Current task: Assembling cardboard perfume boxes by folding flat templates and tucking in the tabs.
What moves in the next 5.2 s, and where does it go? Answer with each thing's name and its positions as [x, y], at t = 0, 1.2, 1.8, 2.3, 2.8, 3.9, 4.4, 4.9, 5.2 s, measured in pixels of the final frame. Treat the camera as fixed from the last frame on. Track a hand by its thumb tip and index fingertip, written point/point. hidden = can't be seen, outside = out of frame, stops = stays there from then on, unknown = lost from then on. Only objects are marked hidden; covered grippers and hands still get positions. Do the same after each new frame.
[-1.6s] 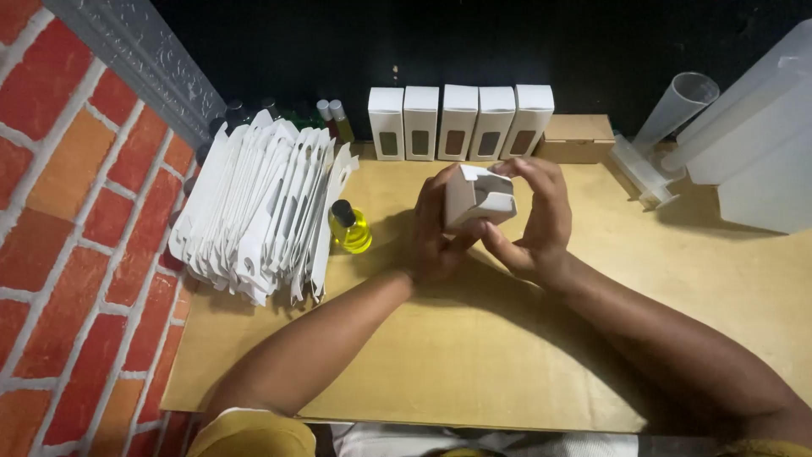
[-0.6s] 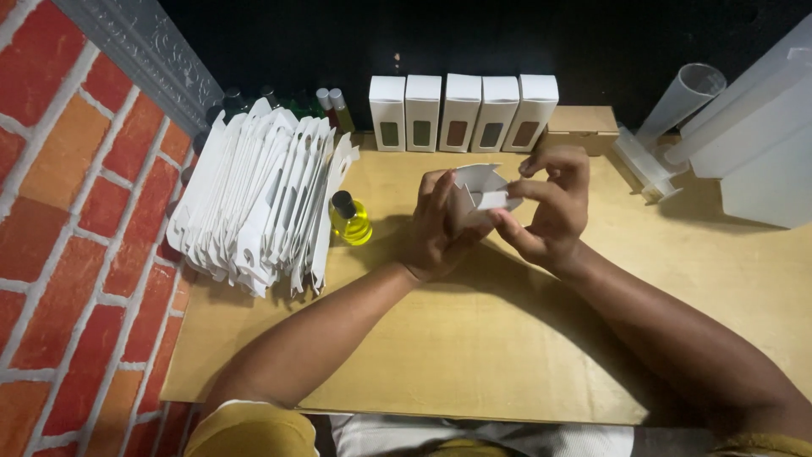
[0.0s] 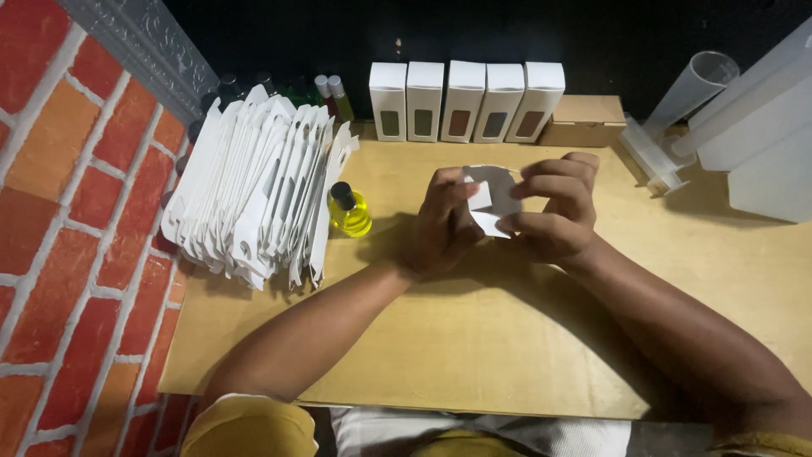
left hand: [484, 230]/[479, 183] [494, 234]/[473, 199] [491, 235]/[475, 201] [495, 242]/[474, 189] [496, 243]/[473, 207] [503, 242]/[479, 211] [509, 235]/[490, 193] [504, 222]/[470, 193] [492, 217]/[463, 186]
right hand: [486, 226]/[504, 222] [509, 235]/[512, 200] [487, 234]/[510, 187] [485, 237]/[512, 206] [491, 243]/[518, 215] [495, 239]/[515, 214] [496, 234]/[520, 215] [507, 221]/[522, 195] [505, 236]/[506, 215]

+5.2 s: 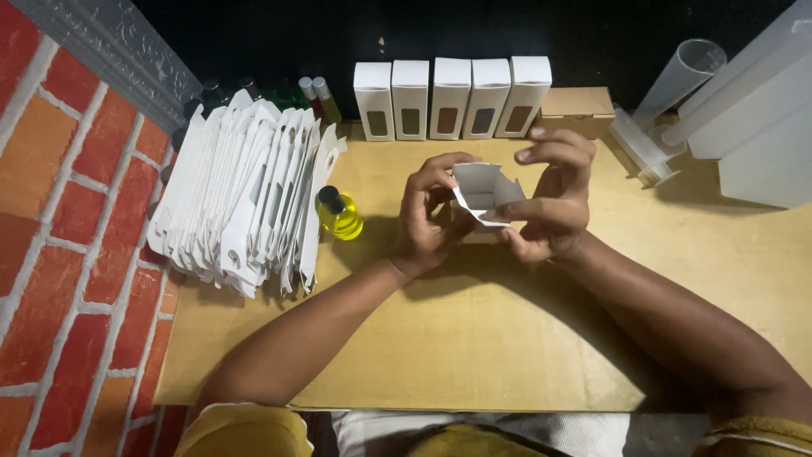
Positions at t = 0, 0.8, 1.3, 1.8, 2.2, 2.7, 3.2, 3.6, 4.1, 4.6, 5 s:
white cardboard perfume box: [483, 201] [482, 213] [482, 214] [485, 213] [481, 214] [485, 209] [484, 213] [475, 207] [476, 214] stops
left hand: [483, 215]/[452, 185] [490, 234]/[461, 198] [490, 240]/[465, 201] [483, 243]/[479, 197] [473, 245]/[479, 197] [451, 225]/[476, 201] [452, 240]/[476, 218] [448, 243]/[468, 219] [450, 250]/[461, 223] [456, 258]/[462, 226] [456, 259]/[458, 230]
right hand: [495, 234]/[497, 213] [499, 229]/[505, 222] [497, 235]/[498, 222] [490, 237]/[501, 210] [491, 248]/[500, 228] [494, 243]/[496, 232] [495, 231]/[513, 210] [483, 213]/[480, 126] [530, 227]/[498, 163] [481, 230]/[454, 174] [503, 222]/[465, 169]

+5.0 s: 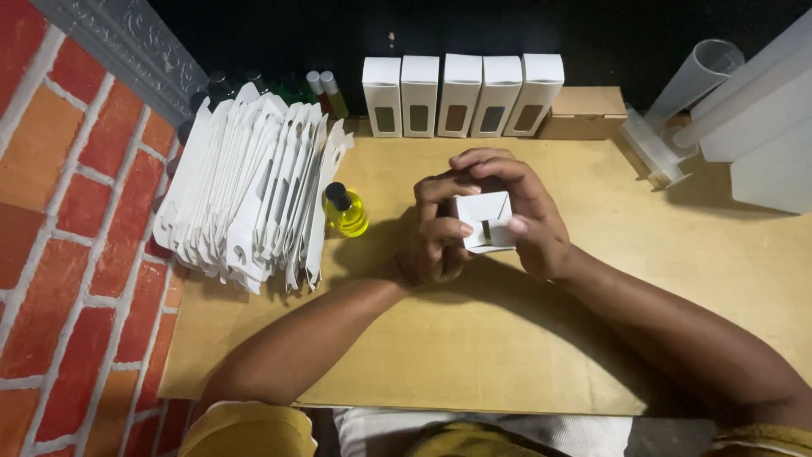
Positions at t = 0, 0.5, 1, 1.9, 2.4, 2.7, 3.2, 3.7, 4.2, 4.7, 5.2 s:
white cardboard perfume box: [485, 221] [480, 221] [477, 208] [482, 217] [482, 210] [478, 209] [472, 194] [468, 208] [470, 223] [467, 228] [455, 210]
left hand: [463, 262]/[467, 232] [456, 257]/[463, 231] [466, 246]/[458, 217] [469, 260]/[466, 234] [466, 252]/[462, 218] [482, 258]/[456, 182] [481, 241]/[472, 175] [436, 233]/[462, 168] [445, 203]/[465, 167] [449, 212]/[454, 179] [413, 168]/[411, 143]
right hand: [513, 225]/[475, 170] [515, 242]/[481, 205] [485, 240]/[494, 215] [492, 229]/[499, 155] [487, 244]/[483, 175] [478, 241]/[486, 185] [483, 209]/[486, 185] [466, 250]/[484, 184] [463, 255]/[487, 200] [459, 257]/[488, 223] [500, 195]/[480, 179]

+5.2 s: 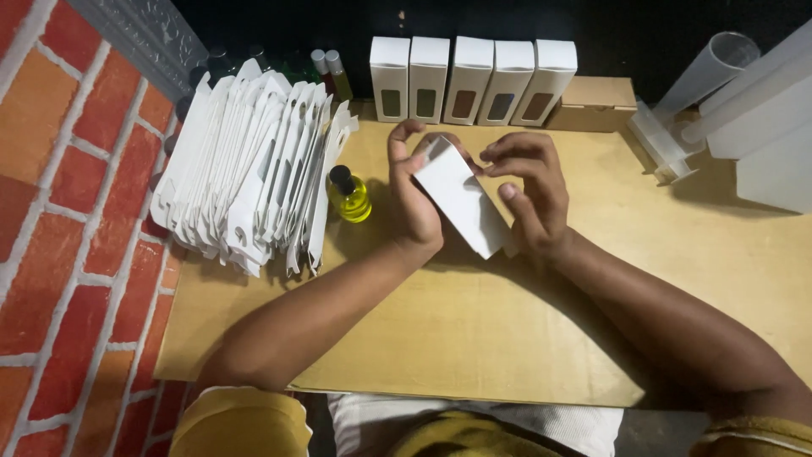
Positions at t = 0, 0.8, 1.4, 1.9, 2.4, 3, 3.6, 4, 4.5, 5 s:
white cardboard perfume box: [462, 198] [454, 154] [512, 140] [496, 171] [478, 175] [481, 171] [483, 180] [479, 173] [482, 174] [489, 163]
left hand: [420, 154]/[419, 128] [362, 143]/[368, 119] [431, 163]/[440, 143] [497, 199]/[481, 151] [492, 203]/[471, 153] [480, 191]/[482, 153] [471, 201]/[492, 166] [483, 195]/[483, 146] [492, 196]/[484, 145] [477, 187]/[476, 149]
right hand: [510, 184]/[489, 167] [549, 164]/[498, 125] [532, 144]/[567, 103] [500, 189]/[532, 110] [478, 204]/[493, 167] [466, 193]/[483, 158] [471, 217]/[494, 182] [487, 183]/[492, 170] [489, 193]/[496, 154] [484, 206]/[490, 182]

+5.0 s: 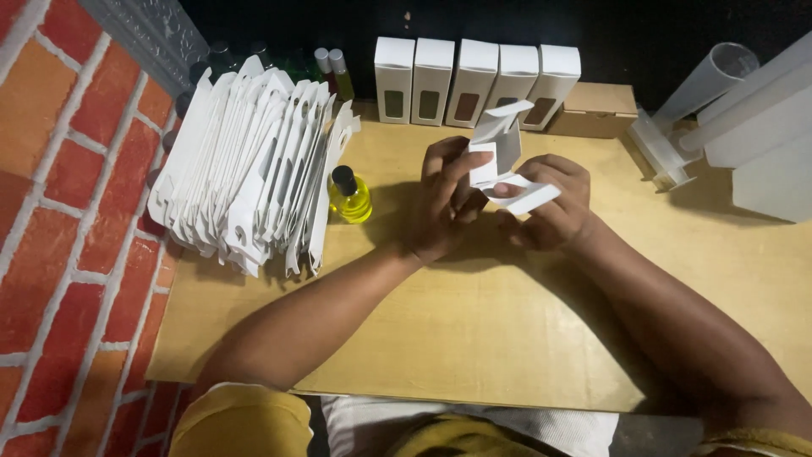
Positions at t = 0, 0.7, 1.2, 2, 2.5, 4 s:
left hand: [483, 190]/[484, 151] [497, 200]/[476, 159] [502, 204]/[484, 165] [505, 201]/[474, 131] [514, 214]/[476, 152] [502, 205]/[460, 149]
right hand: [490, 208]/[497, 185] [498, 217]/[501, 160] [505, 196]/[538, 106] [494, 197]/[506, 157] [527, 212]/[526, 150] [497, 203]/[500, 173]

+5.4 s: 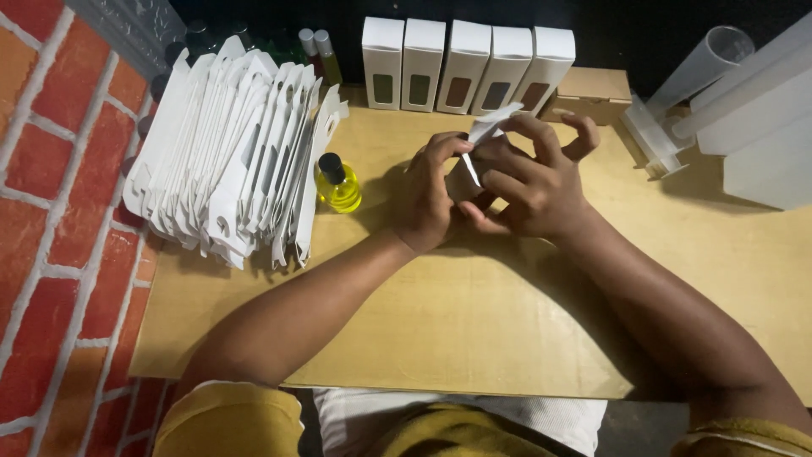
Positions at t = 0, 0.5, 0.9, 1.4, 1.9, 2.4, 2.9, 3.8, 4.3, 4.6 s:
white cardboard perfume box: [473, 165] [473, 154] [478, 153] [477, 158] [471, 143] [491, 146] [549, 124] [589, 116] stops
left hand: [481, 206]/[464, 144] [485, 179]/[451, 133] [489, 180]/[455, 135] [478, 179]/[465, 143] [492, 169]/[447, 109] [492, 179]/[469, 112] [494, 187]/[481, 144] [490, 192]/[491, 167] stops
right hand: [457, 198]/[490, 187] [478, 185]/[510, 161] [476, 186]/[503, 173] [459, 185]/[493, 189] [487, 171]/[496, 136] [480, 169]/[501, 97] [543, 148]/[568, 101] [572, 146]/[613, 88] [575, 143]/[634, 74] [589, 130]/[630, 76]

